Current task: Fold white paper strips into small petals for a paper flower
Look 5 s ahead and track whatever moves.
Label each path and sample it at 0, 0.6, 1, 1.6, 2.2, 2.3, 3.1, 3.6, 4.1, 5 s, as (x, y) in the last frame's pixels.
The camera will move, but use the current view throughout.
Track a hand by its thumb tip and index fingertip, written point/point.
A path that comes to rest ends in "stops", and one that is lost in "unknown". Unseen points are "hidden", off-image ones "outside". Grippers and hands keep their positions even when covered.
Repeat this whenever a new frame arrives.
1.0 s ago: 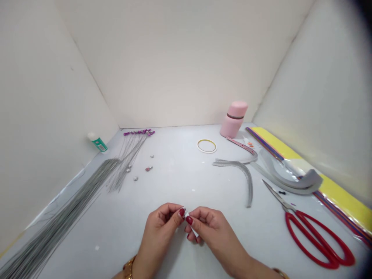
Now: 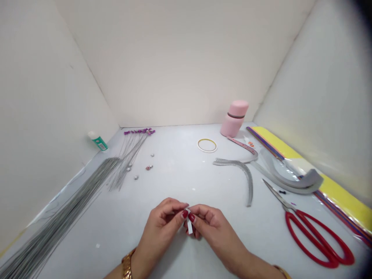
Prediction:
left hand: (184, 211)/(190, 209) (182, 213)/(185, 214) (184, 216)/(191, 211) (183, 213)/(187, 216) (185, 211)/(190, 218) (186, 212)/(191, 217) (187, 213)/(193, 215) (189, 212)/(191, 210) (191, 212)/(191, 206) (191, 213)/(194, 211)
right hand: (188, 214)/(184, 219) (187, 214)/(187, 228) (190, 211)/(187, 221) (186, 216)/(188, 226) (187, 213)/(188, 223) (188, 213)/(189, 224) (188, 214)/(190, 223) (190, 214)/(190, 214) (190, 211)/(191, 210) (191, 209)/(195, 214)

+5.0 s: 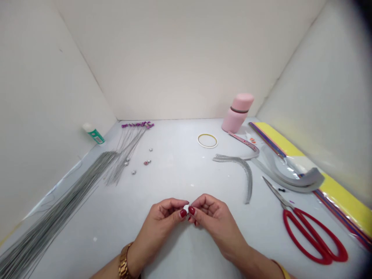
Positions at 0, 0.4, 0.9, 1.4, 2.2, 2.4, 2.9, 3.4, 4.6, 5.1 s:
left hand: (189, 210)/(192, 208) (191, 213)/(196, 214) (187, 210)/(191, 209) (186, 213)/(188, 204) (186, 214)/(190, 215) (188, 214)/(189, 217) (187, 212)/(189, 212) (184, 210)/(185, 209) (184, 221)/(185, 220) (184, 215)/(185, 213)
right hand: (189, 207)/(193, 211) (188, 208)/(192, 204) (188, 205)/(189, 213) (187, 207)/(190, 215) (189, 210)/(190, 225) (188, 212)/(189, 229) (189, 210)/(189, 224) (188, 215)/(184, 214) (188, 223)/(178, 213) (191, 218)/(181, 210)

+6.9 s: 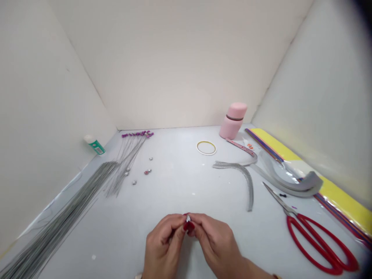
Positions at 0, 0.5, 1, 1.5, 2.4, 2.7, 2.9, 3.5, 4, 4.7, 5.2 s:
left hand: (187, 226)/(192, 224) (185, 220)/(189, 217) (186, 221)/(190, 220) (184, 231)/(190, 228) (182, 232)/(192, 228) (185, 225)/(191, 220) (185, 220)/(187, 217) (186, 219)/(189, 222) (187, 220)/(187, 223) (186, 218)/(186, 225) (187, 223)/(187, 229)
right hand: (195, 225)/(186, 225) (195, 221)/(184, 224) (193, 224)/(184, 219) (193, 228)/(182, 228) (192, 225)/(184, 234) (194, 221)/(186, 228) (194, 222)/(184, 220) (193, 223)/(183, 219) (194, 225)/(184, 225) (194, 224)/(182, 223) (194, 225)/(182, 227)

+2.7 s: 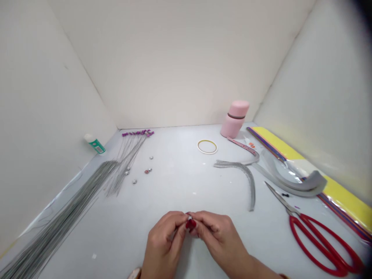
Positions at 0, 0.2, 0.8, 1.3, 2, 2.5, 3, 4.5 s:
left hand: (185, 224)/(192, 220) (186, 220)/(188, 216) (187, 219)/(190, 222) (188, 219)/(188, 223) (187, 218)/(187, 225) (188, 223)/(188, 229) (189, 220)/(188, 212) (188, 223)/(192, 226)
right hand: (194, 220)/(187, 228) (195, 222)/(185, 219) (194, 223)/(183, 218) (195, 225)/(185, 224) (195, 224)/(183, 223) (195, 225)/(183, 226) (198, 219)/(190, 217) (194, 223)/(185, 224)

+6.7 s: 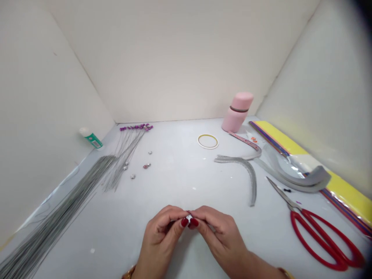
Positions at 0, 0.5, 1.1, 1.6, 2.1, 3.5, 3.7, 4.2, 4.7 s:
left hand: (186, 219)/(192, 220) (186, 225)/(191, 224) (184, 228)/(192, 231) (184, 224)/(191, 224) (185, 226)/(190, 226) (185, 221)/(189, 223) (185, 222)/(189, 226) (188, 223)/(190, 230) (190, 222)/(188, 225)
right hand: (195, 219)/(185, 220) (196, 223)/(188, 221) (198, 226)/(188, 227) (196, 225)/(188, 221) (193, 225)/(190, 225) (197, 220)/(187, 216) (197, 223)/(185, 217) (199, 223)/(189, 222) (197, 220)/(195, 231)

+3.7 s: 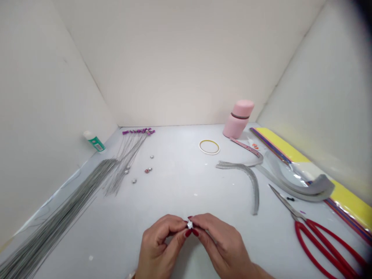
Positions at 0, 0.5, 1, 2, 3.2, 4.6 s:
small folded white paper strip: (190, 225) (193, 226) (193, 225) (193, 222) (195, 217) (194, 230)
left hand: (187, 229)/(190, 234) (189, 230)/(192, 238) (192, 229)/(190, 233) (192, 225)/(193, 223) (187, 218)/(192, 212) (188, 232)/(197, 241)
right hand: (200, 230)/(187, 224) (201, 231)/(191, 230) (199, 227)/(197, 239) (200, 224)/(191, 223) (198, 211)/(198, 231) (196, 228)/(198, 245)

